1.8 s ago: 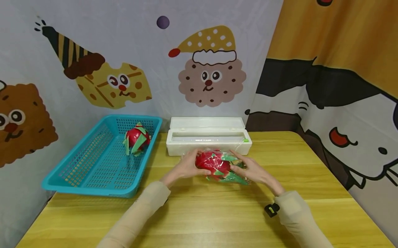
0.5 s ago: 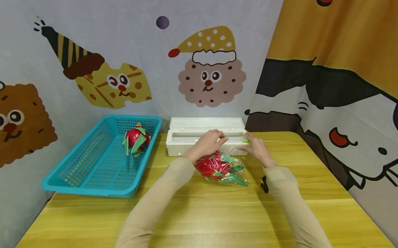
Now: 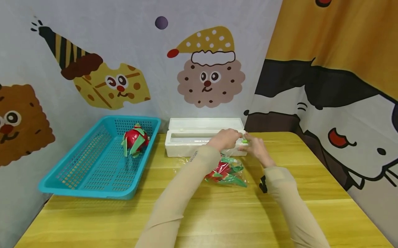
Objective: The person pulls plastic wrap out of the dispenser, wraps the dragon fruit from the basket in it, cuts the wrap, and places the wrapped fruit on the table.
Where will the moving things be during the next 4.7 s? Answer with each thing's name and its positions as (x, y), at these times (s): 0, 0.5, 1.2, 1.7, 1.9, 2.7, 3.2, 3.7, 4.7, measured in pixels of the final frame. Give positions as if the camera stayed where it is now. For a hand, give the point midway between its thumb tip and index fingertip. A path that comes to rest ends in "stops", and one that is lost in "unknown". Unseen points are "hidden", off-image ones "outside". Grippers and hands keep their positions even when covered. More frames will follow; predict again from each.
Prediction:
small green cutter slider: (245, 141) (245, 141) (246, 141) (247, 141) (247, 141) (235, 141) (213, 141) (186, 141) hidden
left hand: (241, 141) (249, 146) (248, 145) (248, 147) (248, 147) (234, 143) (216, 145) (190, 146) (180, 145)

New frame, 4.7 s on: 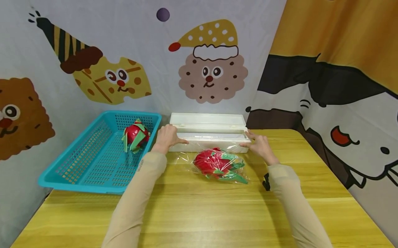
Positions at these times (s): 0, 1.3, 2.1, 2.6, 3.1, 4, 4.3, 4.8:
left hand: (181, 141) (189, 139) (197, 151) (201, 150) (207, 155) stops
right hand: (245, 138) (241, 142) (236, 154) (236, 156) (235, 156) (235, 151) stops

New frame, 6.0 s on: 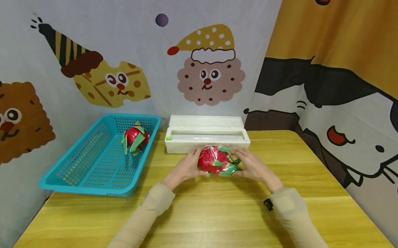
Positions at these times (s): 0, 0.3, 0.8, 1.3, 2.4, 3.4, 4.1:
left hand: (209, 161) (209, 160) (213, 158) (213, 159) (203, 152) (204, 149) (202, 155)
right hand: (233, 164) (234, 165) (236, 164) (242, 160) (226, 159) stops

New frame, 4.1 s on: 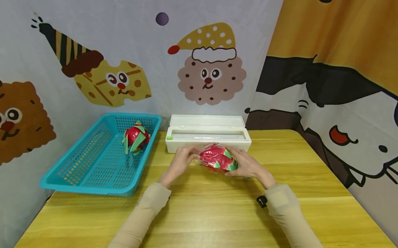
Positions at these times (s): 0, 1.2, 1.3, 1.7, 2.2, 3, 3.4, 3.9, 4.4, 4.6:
left hand: (202, 155) (204, 155) (205, 155) (201, 155) (199, 153) (212, 154) (213, 160) (202, 146) (192, 143) (191, 143)
right hand: (226, 161) (225, 160) (225, 160) (226, 158) (225, 157) (225, 159) (219, 160) (212, 165) (213, 164) (219, 164)

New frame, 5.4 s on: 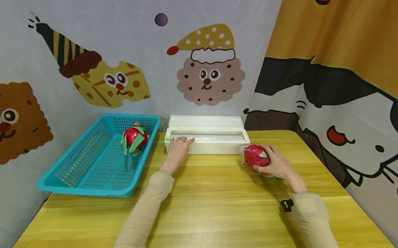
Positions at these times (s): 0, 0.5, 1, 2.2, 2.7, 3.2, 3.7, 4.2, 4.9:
red dragon fruit with green leaves: (259, 158) (279, 155) (292, 155) (296, 160) stops
sheet of clear plastic wrap: (257, 158) (278, 154) (290, 154) (296, 160) stops
left hand: (191, 143) (191, 144) (191, 144) (181, 138) (181, 136) (179, 133) (177, 134) (177, 131) (177, 125)
right hand: (258, 157) (279, 151) (293, 151) (250, 135) (234, 136) (234, 134) (233, 133) (235, 129) (236, 122)

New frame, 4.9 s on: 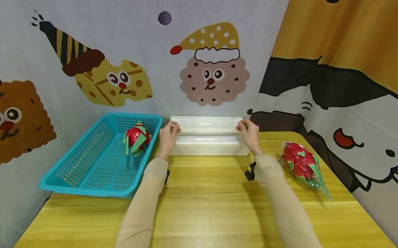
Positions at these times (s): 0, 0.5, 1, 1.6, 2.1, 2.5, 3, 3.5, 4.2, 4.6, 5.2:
sheet of clear plastic wrap: (208, 133) (209, 131) (209, 128) (209, 126) (209, 125) (210, 123) (210, 122) (210, 121) (210, 119) (210, 118) (211, 116)
left hand: (180, 125) (179, 121) (178, 118) (177, 113) (176, 111) (176, 108) (176, 105) (175, 103) (173, 98) (173, 96) (171, 92)
right hand: (240, 123) (241, 120) (242, 117) (245, 113) (246, 111) (247, 108) (248, 106) (250, 103) (252, 99) (254, 97) (256, 92)

